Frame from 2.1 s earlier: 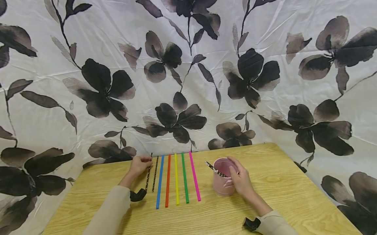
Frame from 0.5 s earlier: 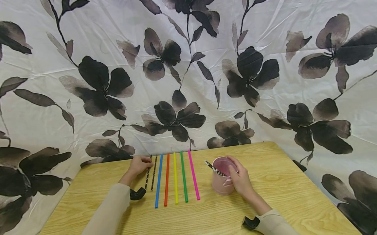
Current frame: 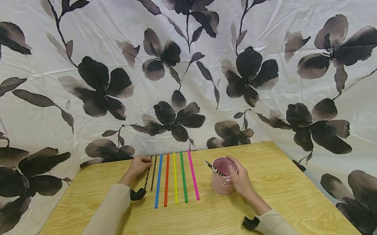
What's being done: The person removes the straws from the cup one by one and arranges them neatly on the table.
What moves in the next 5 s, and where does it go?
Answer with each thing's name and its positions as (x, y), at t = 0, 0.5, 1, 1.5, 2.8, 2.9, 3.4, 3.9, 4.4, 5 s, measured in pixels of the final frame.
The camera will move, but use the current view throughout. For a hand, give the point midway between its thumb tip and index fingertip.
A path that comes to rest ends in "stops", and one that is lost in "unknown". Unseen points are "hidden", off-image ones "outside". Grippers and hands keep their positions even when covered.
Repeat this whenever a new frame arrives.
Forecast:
dark black paper straw: hidden hidden hidden hidden hidden hidden (216, 171) (214, 170) (201, 156) (181, 153)
left hand: (147, 160) (147, 161) (146, 160) (144, 154) (196, 162) (198, 162) (206, 164) (201, 164) (189, 148) (165, 135)

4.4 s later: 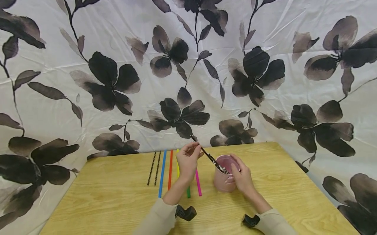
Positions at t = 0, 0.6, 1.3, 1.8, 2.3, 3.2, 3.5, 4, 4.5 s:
dark black paper straw: (206, 153) (186, 149) (162, 152) (150, 154) (143, 161) (145, 167) stops
left hand: (194, 144) (171, 131) (156, 134) (147, 140) (142, 148) (145, 154) stops

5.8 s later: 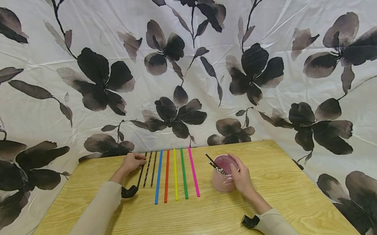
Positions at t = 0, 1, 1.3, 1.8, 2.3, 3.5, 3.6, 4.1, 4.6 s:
black floral paper straw: hidden hidden hidden hidden (219, 171) (217, 167) (215, 166) (184, 147) (159, 148)
left hand: (142, 159) (141, 158) (140, 158) (150, 153) (179, 157) (203, 160) (198, 157) (159, 133) (139, 128)

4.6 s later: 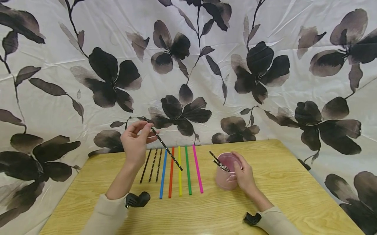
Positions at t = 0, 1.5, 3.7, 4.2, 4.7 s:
black floral paper straw: (164, 144) (127, 168) (141, 164) stops
left hand: (145, 124) (128, 148) (141, 153) unknown

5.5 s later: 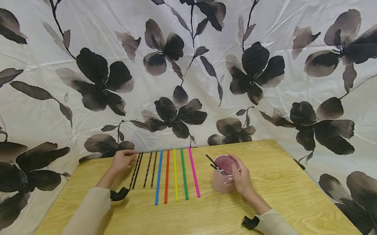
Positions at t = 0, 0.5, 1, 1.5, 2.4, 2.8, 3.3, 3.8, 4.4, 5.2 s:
black spotted paper straw: hidden hidden hidden (220, 170) (214, 163) (184, 143) (148, 146) (128, 155) (124, 167) (124, 172)
left hand: (133, 153) (151, 154) (185, 161) (204, 165) (200, 156) (169, 134) (139, 126) (127, 136) (125, 148) (125, 156)

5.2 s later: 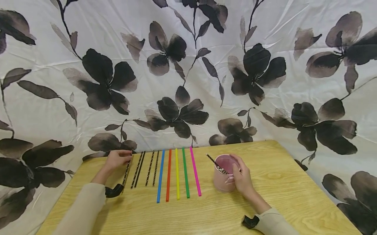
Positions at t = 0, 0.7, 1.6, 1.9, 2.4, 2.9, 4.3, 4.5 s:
left hand: (128, 154) (132, 156) (132, 157) (131, 157) (132, 158) (132, 158) (164, 159) (176, 164)

